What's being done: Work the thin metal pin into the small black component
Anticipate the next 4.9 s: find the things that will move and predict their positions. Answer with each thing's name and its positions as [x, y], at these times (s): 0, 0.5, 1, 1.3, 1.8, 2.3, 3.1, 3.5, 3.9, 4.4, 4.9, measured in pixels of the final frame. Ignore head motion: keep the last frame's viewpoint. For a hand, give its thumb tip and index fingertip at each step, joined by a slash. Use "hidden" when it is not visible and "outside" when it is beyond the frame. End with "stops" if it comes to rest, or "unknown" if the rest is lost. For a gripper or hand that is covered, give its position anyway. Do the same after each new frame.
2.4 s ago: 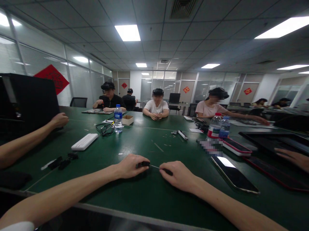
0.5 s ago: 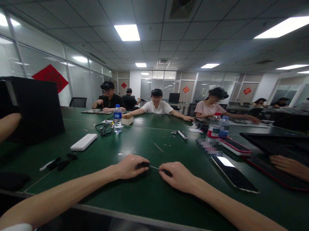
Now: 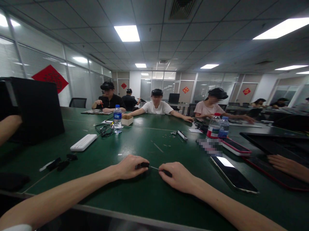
thin metal pin tool with black handle: [162, 170] [162, 170] [161, 170] [162, 171] [160, 178] [161, 172] [161, 173] [161, 173] [161, 173] [161, 174] [162, 170]

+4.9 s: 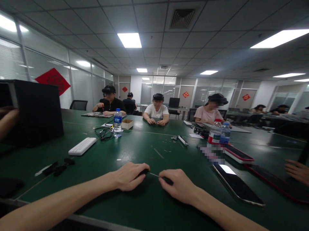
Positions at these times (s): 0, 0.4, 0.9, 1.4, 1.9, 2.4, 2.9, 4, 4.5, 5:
small black plastic component: [143, 173] [143, 173] [143, 174] [142, 174] [141, 176] [143, 173] [144, 168] [144, 171] [144, 171] [144, 166]
left hand: [144, 176]/[149, 172] [144, 177]/[149, 172] [145, 178]/[150, 171] [145, 179]/[149, 172] [144, 185]/[149, 171] [145, 181]/[151, 168] [144, 173]/[145, 165] [147, 176]/[144, 170] [146, 176]/[144, 171] [146, 166]/[144, 167]

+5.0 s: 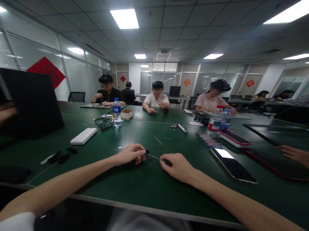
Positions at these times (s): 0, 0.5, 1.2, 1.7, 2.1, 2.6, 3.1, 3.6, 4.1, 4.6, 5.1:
left hand: [147, 152]/[145, 153] [147, 153]/[149, 151] [148, 158]/[151, 151] [148, 161]/[151, 153] stops

